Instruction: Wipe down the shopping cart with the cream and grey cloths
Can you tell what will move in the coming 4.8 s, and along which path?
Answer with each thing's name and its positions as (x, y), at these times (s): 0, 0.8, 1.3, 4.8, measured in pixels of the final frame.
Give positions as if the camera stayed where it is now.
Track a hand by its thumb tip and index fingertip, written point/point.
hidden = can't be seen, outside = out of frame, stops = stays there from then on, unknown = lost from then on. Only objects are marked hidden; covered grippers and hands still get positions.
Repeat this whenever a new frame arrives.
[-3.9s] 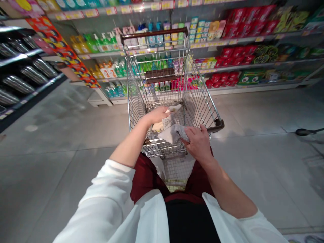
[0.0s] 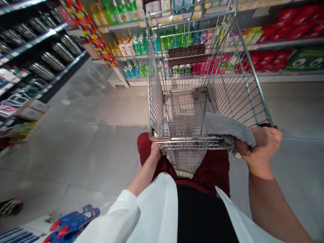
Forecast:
metal shopping cart: (195, 88) (196, 84) (198, 85) (210, 91)
cream spotted cloth: hidden (167, 155) (146, 113) (170, 121)
grey cloth: (229, 131) (230, 131) (229, 131) (178, 103)
right hand: (240, 139)/(246, 140) (238, 138)/(243, 138) (236, 138)/(242, 139) (176, 105)/(168, 108)

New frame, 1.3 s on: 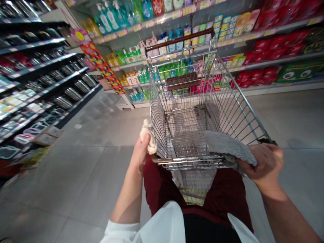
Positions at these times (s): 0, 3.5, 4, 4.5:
metal shopping cart: (192, 108) (203, 112) stops
cream spotted cloth: (148, 136) (172, 141) (178, 155) (185, 164)
grey cloth: (229, 148) (177, 124) (187, 141) (195, 161)
left hand: (149, 134)/(151, 129) (172, 138)/(173, 133) (174, 151)/(178, 146) (191, 164)/(187, 160)
right hand: (238, 155)/(245, 156) (175, 127)/(169, 129) (178, 145)/(183, 146) (199, 172)/(195, 166)

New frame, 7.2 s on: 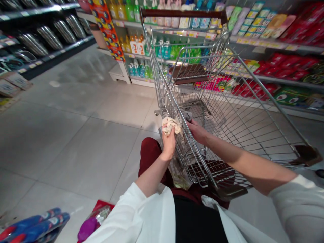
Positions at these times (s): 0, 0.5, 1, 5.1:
metal shopping cart: (210, 111) (211, 112) (213, 113) (199, 98)
cream spotted cloth: (171, 126) (169, 124) (166, 123) (161, 93)
grey cloth: (186, 120) (182, 128) (179, 134) hidden

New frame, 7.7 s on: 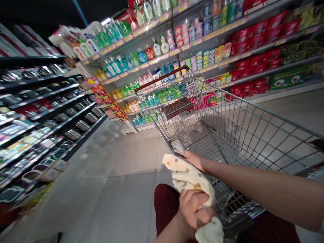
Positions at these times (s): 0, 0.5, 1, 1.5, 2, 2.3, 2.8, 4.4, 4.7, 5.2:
metal shopping cart: (213, 132) (212, 132) (210, 132) (210, 134) (208, 133) (205, 131) (198, 128) (173, 147) (166, 148) (167, 144)
cream spotted cloth: (191, 184) (203, 189) (165, 134) (165, 131) (168, 133) (170, 132) (169, 132) (110, 166) (101, 170) (101, 167)
grey cloth: (178, 148) (180, 146) (188, 153) (196, 162) (207, 151) (214, 147) (247, 124) (243, 133) (233, 132) (227, 130)
left hand: (215, 218)/(213, 209) outside/(231, 215) (173, 137)/(171, 144) (170, 131)/(168, 139) (174, 134)/(172, 141) (175, 133)/(175, 140) (181, 129)/(182, 136) (115, 160)/(118, 164) (111, 158)/(114, 161) (112, 154)/(114, 158)
right hand: (175, 157)/(176, 159) (183, 161)/(186, 160) unknown

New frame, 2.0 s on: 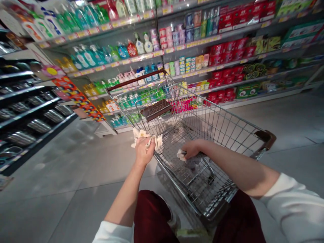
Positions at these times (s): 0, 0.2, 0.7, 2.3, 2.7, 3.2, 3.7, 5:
metal shopping cart: (187, 138) (184, 137) (178, 133) (153, 153) (145, 155) (146, 151) (148, 149) hidden
cream spotted cloth: (147, 140) (149, 139) (149, 137) (68, 184) (54, 192) (56, 186) (55, 185) (78, 179)
grey cloth: (186, 156) (193, 151) (220, 131) (217, 137) (209, 137) (204, 135) (203, 136) hidden
left hand: (153, 140)/(151, 148) (155, 139)/(154, 147) (161, 135)/(162, 142) (77, 175)/(82, 180) (70, 174)/(77, 177) (74, 168)/(78, 172) (76, 167)/(80, 170) (83, 161)/(92, 164)
right hand: (187, 160)/(187, 160) (190, 152)/(192, 151) (215, 137)/(218, 139) (215, 131)/(221, 136) (205, 131)/(211, 135) (202, 131)/(206, 133) (202, 134)/(206, 135) unknown

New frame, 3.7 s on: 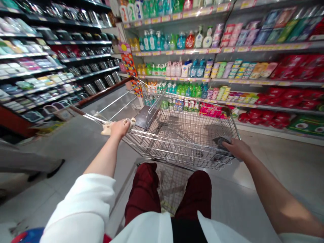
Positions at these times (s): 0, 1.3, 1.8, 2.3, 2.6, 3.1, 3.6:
cream spotted cloth: (116, 126) (129, 129) (89, 113) (113, 121) (134, 127) (128, 126) (150, 131)
left hand: (129, 121)/(127, 124) (136, 120)/(137, 124) (99, 113)/(99, 111) (122, 123)/(123, 123) (143, 131)/(143, 128) (132, 127)/(130, 124) (160, 138)/(155, 129)

